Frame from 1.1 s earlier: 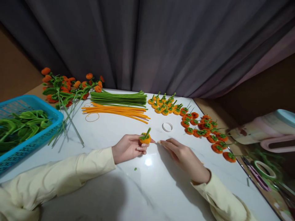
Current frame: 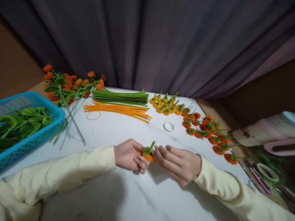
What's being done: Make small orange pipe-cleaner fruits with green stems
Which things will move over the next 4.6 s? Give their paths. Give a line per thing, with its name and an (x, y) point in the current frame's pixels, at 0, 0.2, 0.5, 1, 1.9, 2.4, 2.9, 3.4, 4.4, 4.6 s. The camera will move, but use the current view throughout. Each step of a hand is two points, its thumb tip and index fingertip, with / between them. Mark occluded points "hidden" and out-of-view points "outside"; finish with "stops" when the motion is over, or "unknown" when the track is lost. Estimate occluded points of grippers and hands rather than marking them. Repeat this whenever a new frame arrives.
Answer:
orange pipe-cleaner fruit with green stem: (148, 154) (150, 153) (149, 154) (148, 158) (154, 154) (155, 157) (158, 158) (157, 157) (157, 145) (158, 144)
left hand: (147, 150)/(149, 152) (148, 153)/(149, 153) (147, 154)/(148, 154) (146, 157)/(147, 159) (156, 154)/(161, 154) (156, 155)/(157, 155) (158, 157)/(157, 159) (152, 161)/(154, 166) (154, 144)/(156, 137) (152, 138)/(147, 150)
right hand: (160, 164)/(155, 157) (163, 165)/(156, 158) (163, 162)/(156, 157) (160, 165)/(153, 157) (167, 163)/(163, 163) (170, 161)/(166, 166) (169, 175)/(163, 174) (159, 161)/(158, 172) (161, 148)/(159, 155) (162, 146)/(161, 154)

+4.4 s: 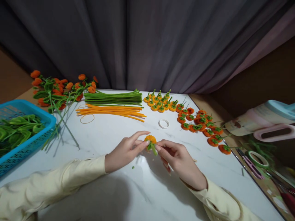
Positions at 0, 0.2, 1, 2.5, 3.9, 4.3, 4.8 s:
orange pipe-cleaner fruit with green stem: (151, 142) (151, 141) (151, 147) (155, 152) (152, 153) (152, 154) (152, 156)
left hand: (147, 142)/(149, 135) (144, 136)/(141, 148) (148, 152)/(143, 156) (151, 156)/(159, 147) (150, 157)/(153, 157) (151, 159)/(153, 158) (151, 160)/(151, 156)
right hand: (154, 145)/(153, 152) (155, 143)/(154, 151) (156, 150)/(155, 157) (160, 149)/(161, 156) (163, 154)/(157, 156) (164, 158)/(154, 156) (160, 161)/(156, 165)

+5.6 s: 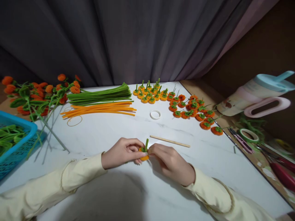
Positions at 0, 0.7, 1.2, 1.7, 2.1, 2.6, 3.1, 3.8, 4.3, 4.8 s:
orange pipe-cleaner fruit with green stem: (144, 153) (144, 154) (144, 153) (143, 144) (146, 145) (146, 148) (146, 145) (145, 149) stops
left hand: (147, 155)/(145, 152) (146, 158)/(145, 151) (146, 158)/(145, 151) (142, 148)/(143, 143) (144, 148)/(143, 147) (145, 142)/(142, 151) (146, 142)/(141, 150) (143, 146)/(141, 151) (145, 148)/(145, 151) (143, 146)/(145, 152)
right hand: (156, 155)/(148, 159) (162, 158)/(148, 160) (160, 158)/(147, 159) (153, 147)/(150, 151) (154, 147)/(148, 149) (150, 144)/(147, 149) (152, 145)/(146, 146) (151, 151)/(146, 149) (151, 151)/(146, 151) (151, 152)/(148, 155)

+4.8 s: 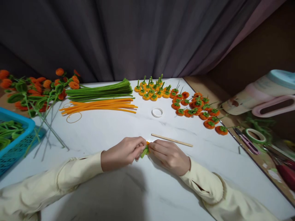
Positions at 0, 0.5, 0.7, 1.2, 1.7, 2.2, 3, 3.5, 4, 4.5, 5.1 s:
orange pipe-cleaner fruit with green stem: (146, 149) (146, 144) (145, 145) (146, 142) (145, 142) (144, 142) (144, 149) (145, 151) (145, 149) (144, 149) (143, 152)
left hand: (145, 146)/(146, 151) (145, 148)/(149, 143) (145, 145)/(146, 139) (145, 138)/(145, 137) (141, 134)/(145, 137) (143, 142)/(141, 131) (143, 150)/(151, 142) (147, 150)/(150, 143) (146, 154)/(149, 146) (146, 153)/(147, 147) (142, 156)/(149, 150)
right hand: (152, 152)/(149, 155) (151, 146)/(149, 145) (149, 149)/(146, 144) (152, 141)/(149, 136) (153, 144)/(148, 136) (153, 142)/(150, 139) (152, 151)/(148, 150) (154, 152)/(148, 155) (153, 154)/(148, 154) (152, 150)/(152, 154) (149, 155)/(155, 145)

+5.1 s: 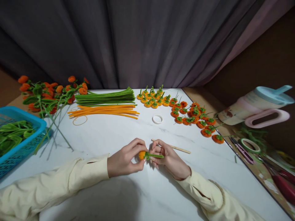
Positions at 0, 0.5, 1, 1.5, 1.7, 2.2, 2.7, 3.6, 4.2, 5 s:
orange pipe-cleaner fruit with green stem: (144, 155) (142, 152) (146, 151) (147, 156) (146, 154) (145, 158) (147, 156) (144, 159) (148, 155) (144, 164)
left hand: (142, 159)/(149, 154) (142, 155)/(148, 149) (143, 157)/(152, 144) (144, 160)/(154, 153) (144, 158)/(150, 151) (148, 155)/(148, 152) (148, 154)/(149, 151) (150, 156)/(149, 153) (148, 153)/(152, 153) (147, 154)/(144, 159)
right hand: (149, 157)/(155, 149) (148, 155)/(156, 149) (149, 150)/(150, 156) (151, 158)/(151, 162) (156, 158)/(149, 162) (158, 170)/(151, 168) (156, 154)/(151, 147) (149, 159)/(148, 161) (154, 149)/(156, 156) (149, 153)/(152, 167)

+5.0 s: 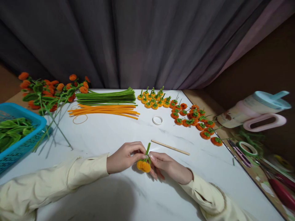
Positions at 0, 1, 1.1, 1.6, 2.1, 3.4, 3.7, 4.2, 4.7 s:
orange pipe-cleaner fruit with green stem: (144, 164) (144, 163) (145, 162) (140, 150) (131, 134) (126, 159) (127, 165) (132, 157) (139, 149)
left hand: (147, 154)/(144, 159) (149, 156)/(149, 160) (147, 153)/(149, 157) (144, 146)/(146, 154) (133, 131)/(128, 138) (130, 162)/(118, 172) (128, 166)/(118, 176) (133, 175)/(139, 165) (138, 153)/(141, 148)
right hand: (149, 154)/(152, 167) (156, 163)/(158, 172) (155, 160)/(155, 167) (153, 151)/(150, 153) (144, 131)/(141, 133) (132, 154)/(141, 160) (134, 165)/(143, 169) (140, 156)/(149, 164) (148, 151)/(144, 151)

